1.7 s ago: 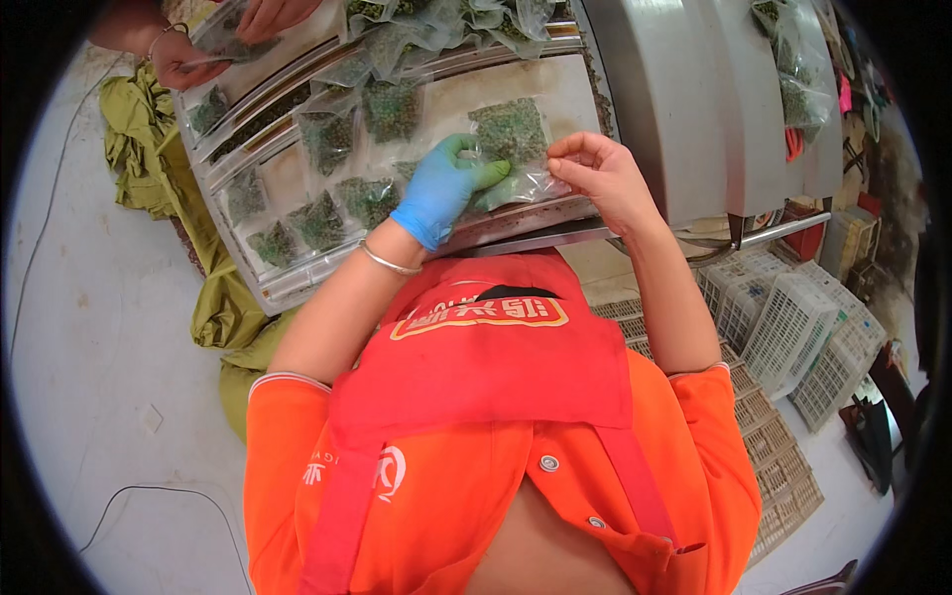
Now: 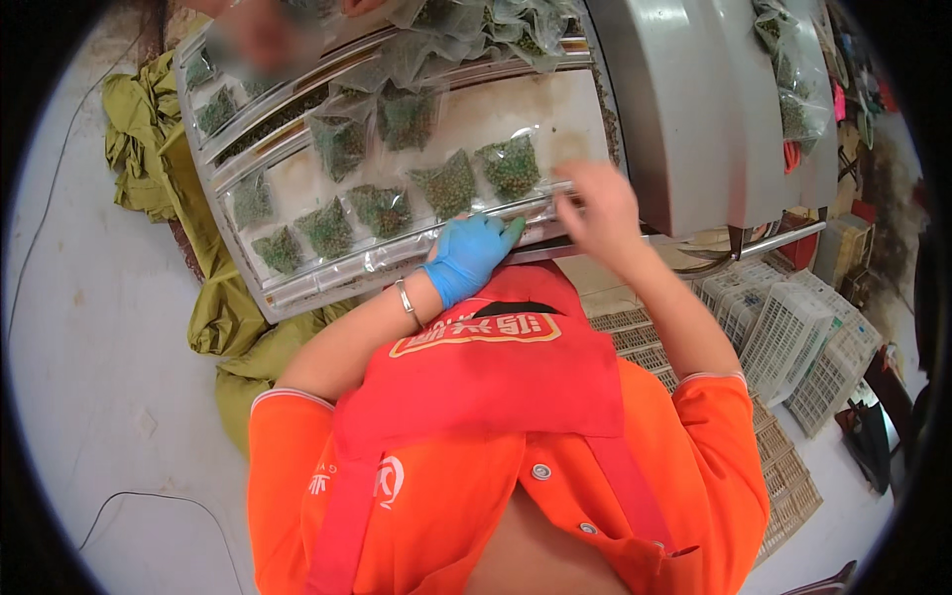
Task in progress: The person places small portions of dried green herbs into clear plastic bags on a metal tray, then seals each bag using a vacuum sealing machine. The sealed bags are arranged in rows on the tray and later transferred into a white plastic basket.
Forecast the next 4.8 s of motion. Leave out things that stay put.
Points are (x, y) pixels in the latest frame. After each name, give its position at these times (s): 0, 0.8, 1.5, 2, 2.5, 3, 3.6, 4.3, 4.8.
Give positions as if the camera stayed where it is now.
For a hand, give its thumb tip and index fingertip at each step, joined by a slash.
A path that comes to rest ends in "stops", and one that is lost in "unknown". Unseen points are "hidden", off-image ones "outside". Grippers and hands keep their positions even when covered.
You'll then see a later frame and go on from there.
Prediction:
clear bag of green herbs: hidden (516, 56) (557, 128) (571, 152) (568, 147) (557, 147) stops
clear bag of green herbs: (339, 141) (339, 141) (339, 141) (339, 141) (339, 141) (339, 141) (332, 136) (304, 156) (304, 192)
left hand: (495, 247)/(514, 225) (500, 97)/(514, 98) (548, 141)/(542, 131) (537, 179)/(546, 140) (534, 171)/(575, 142) (539, 200)/(569, 167) (296, 195)/(291, 176) (287, 152)/(286, 140) (280, 173)/(255, 158)
right hand: (563, 190)/(561, 162) (543, 82)/(546, 61) (579, 147)/(577, 149) (596, 169)/(594, 152) (587, 207)/(584, 183) (587, 215)/(583, 204) (354, 160)/(332, 157) (316, 141)/(308, 129) (318, 156)/(321, 137)

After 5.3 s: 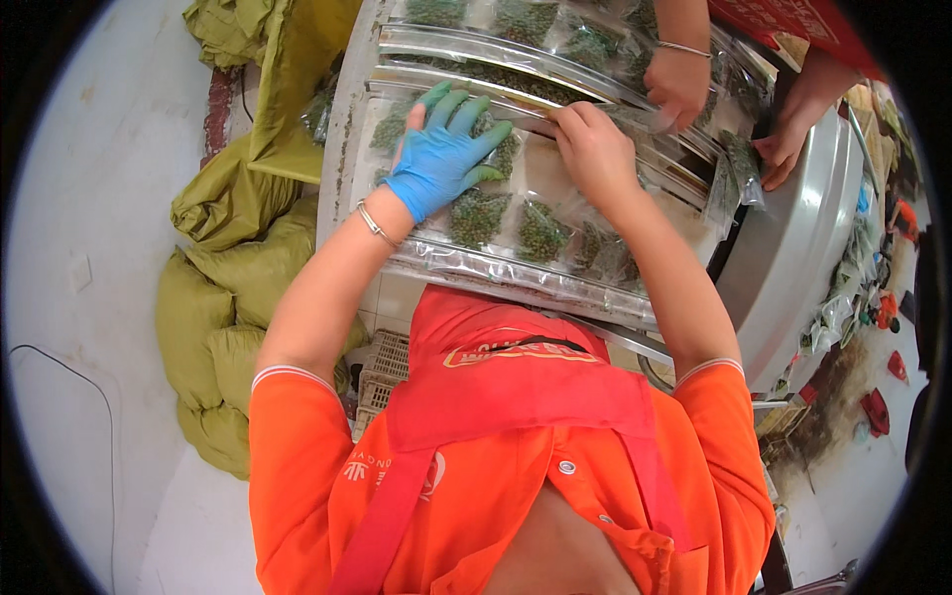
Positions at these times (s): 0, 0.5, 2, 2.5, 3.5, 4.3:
clear bag of green herbs: (494, 152) (489, 155) (468, 141) stops
clear bag of green herbs: (626, 180) (627, 180) (565, 180) (572, 176) hidden hidden
left hand: (486, 168)/(505, 125) (492, 161)/(512, 111) (549, 150)/(550, 115) (553, 198)/(576, 155) (628, 198)/(628, 186) (595, 204)/(602, 200)
right hand: (562, 136)/(558, 124) (605, 186)/(603, 173) (594, 166)/(613, 163) (627, 157)/(635, 152) (675, 235)/(690, 201) (654, 236)/(655, 225)

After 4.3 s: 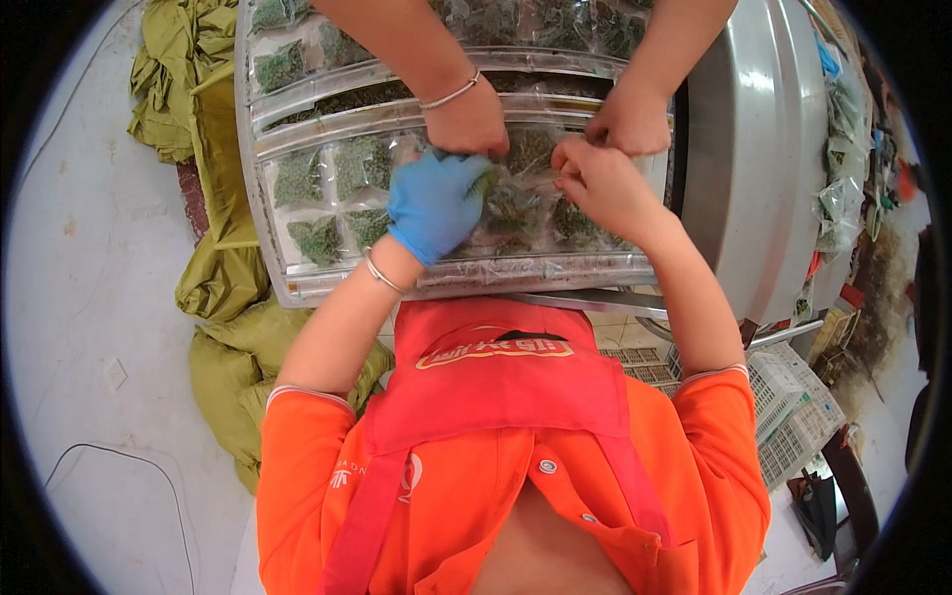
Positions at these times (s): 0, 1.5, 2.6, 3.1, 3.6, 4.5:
clear bag of green herbs: (513, 201) (574, 175) hidden hidden (562, 153) (562, 153)
clear bag of green herbs: (642, 107) (642, 107) (639, 143) (620, 182) (616, 170) (624, 161)
left hand: (479, 178)/(485, 171) (567, 212)/(565, 145) (647, 143)/(652, 124) (618, 140)/(613, 124) (623, 200)/(630, 147) (622, 187)/(627, 137)
right hand: (564, 185)/(562, 172) (603, 131)/(610, 116) (684, 144)/(674, 131) (662, 147)/(665, 145) (656, 133)/(650, 113) (649, 124)/(650, 110)

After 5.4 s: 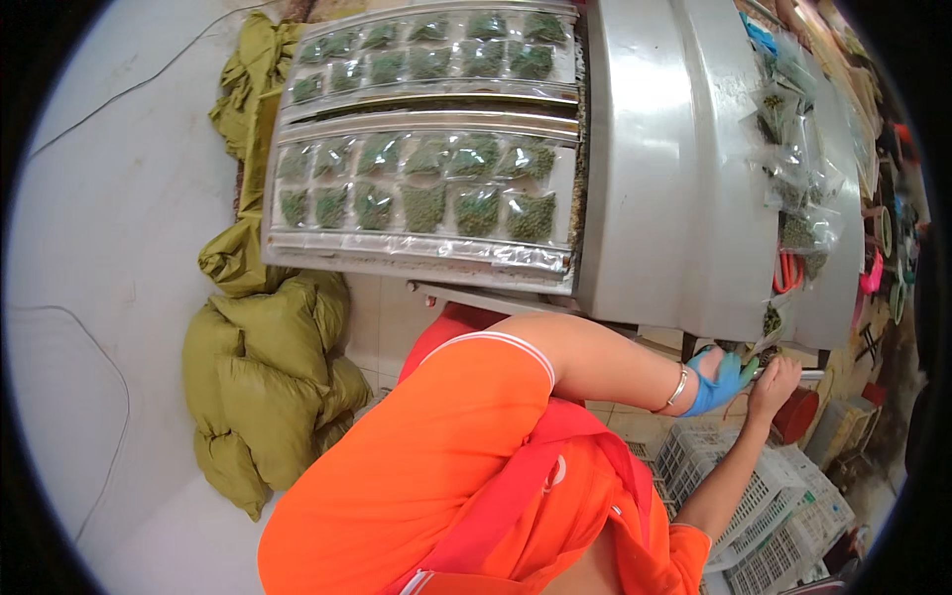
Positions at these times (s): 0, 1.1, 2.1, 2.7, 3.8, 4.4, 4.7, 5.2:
steel vacuum sealer lid with handle: (721, 171) (413, 134) (417, 116) stops
vacuum-sealed herb bag: hidden (663, 176) (663, 176) (663, 176) (663, 176) (663, 176) (653, 171) (753, 246)
vacuum-sealed herb bag: hidden (706, 185) (706, 185) (706, 185) (706, 185) (706, 185) (685, 184) (765, 247)
vacuum-sealed herb bag: hidden (740, 206) (740, 206) (740, 206) (740, 206) (732, 237) (732, 243) (765, 276)
vacuum-sealed herb bag: hidden (765, 218) (765, 218) (765, 218) (765, 218) (752, 241) (749, 240) (775, 289)
vacuum-sealed herb bag: hidden (792, 224) (792, 224) (792, 224) (792, 224) (792, 224) (796, 240) (801, 264)
vacuum-sealed herb bag: hidden (810, 231) (810, 231) (810, 231) (810, 231) (790, 251) (799, 248) (799, 248)
left hand: (730, 383)/(731, 376) (340, 325)/(334, 322) (653, 366)/(666, 328) (671, 257)/(648, 209) (821, 264)/(820, 236) (735, 259)/(726, 219) (681, 197)/(668, 159) (756, 278)/(754, 240)
right hand: (776, 359)/(773, 365) (415, 349)/(457, 342) (717, 302)/(733, 270) (746, 273)/(769, 255) (823, 281)/(832, 264) (765, 291)/(779, 250) (737, 266)/(753, 213) (767, 299)/(777, 270)

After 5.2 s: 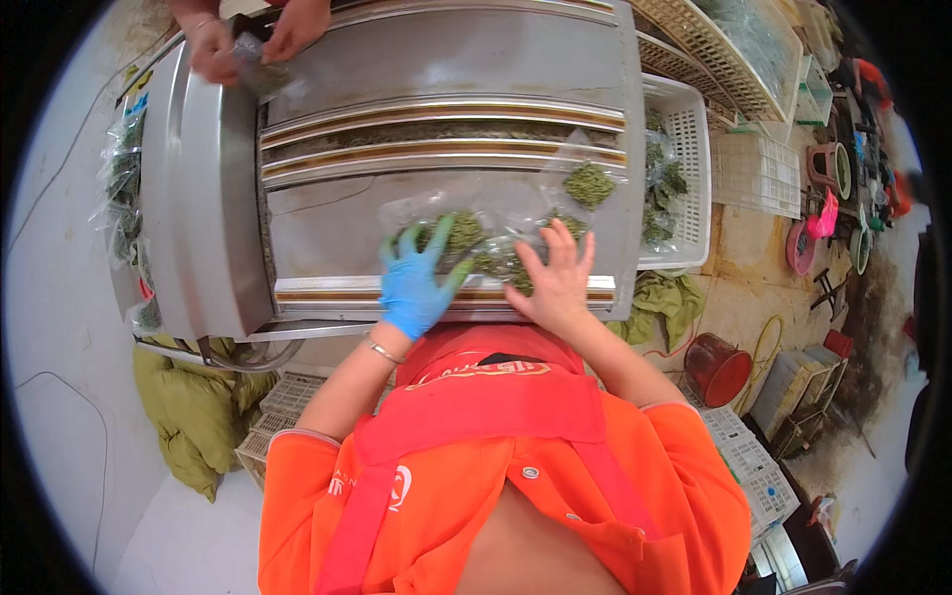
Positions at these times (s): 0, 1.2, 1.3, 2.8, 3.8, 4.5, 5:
bunch of clear herb bags: (327, 528) (327, 528) (327, 528) (339, 501) (228, 495) (422, 159) (431, 133)
left hand: (466, 267)/(450, 220) (389, 445)/(378, 444) (386, 451)/(378, 451) (354, 495)/(353, 498) (229, 494)/(217, 491) (404, 121)/(416, 102) (400, 96)/(403, 50)
right hand: (510, 287)/(520, 247) (334, 391)/(318, 397) (329, 410)/(315, 416) (342, 497)/(341, 501) (227, 490)/(222, 492) (429, 136)/(441, 132) (435, 146)/(506, 87)

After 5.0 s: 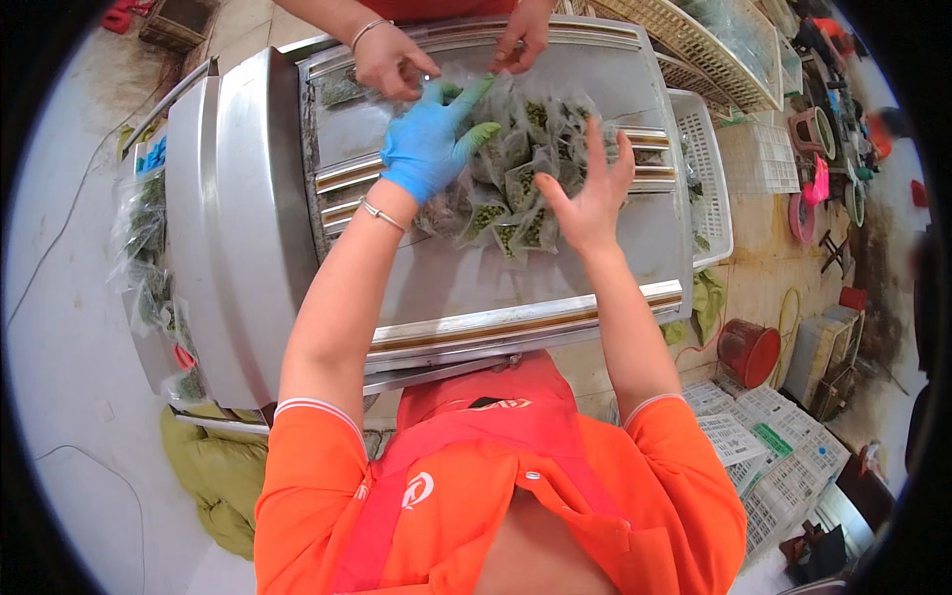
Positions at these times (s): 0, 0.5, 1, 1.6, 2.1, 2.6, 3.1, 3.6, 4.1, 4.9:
clear bag of green herbs: hidden hidden (423, 236) (428, 325) (392, 306) (384, 307) (377, 305) stops
clear bag of green herbs: hidden hidden hidden (481, 203) (481, 203) (481, 203) (474, 206) (476, 291) (457, 280) (454, 286)
left hand: (488, 130)/(486, 84) (392, 142)/(373, 101) (363, 277)/(376, 267) (420, 324)/(433, 318) (386, 334)/(369, 300) (378, 323)/(397, 290) (416, 335)/(418, 301) (465, 305)/(467, 303) (440, 315)/(422, 282) (437, 313)/(467, 283)
right hand: (530, 179)/(592, 121) (516, 258)/(547, 206) (442, 278)/(436, 268) (453, 332)/(466, 318) (426, 314)/(431, 305) (458, 358)/(455, 353) (458, 238)/(460, 227) (503, 321)/(510, 312) (487, 298)/(484, 283) (487, 333)/(488, 322)

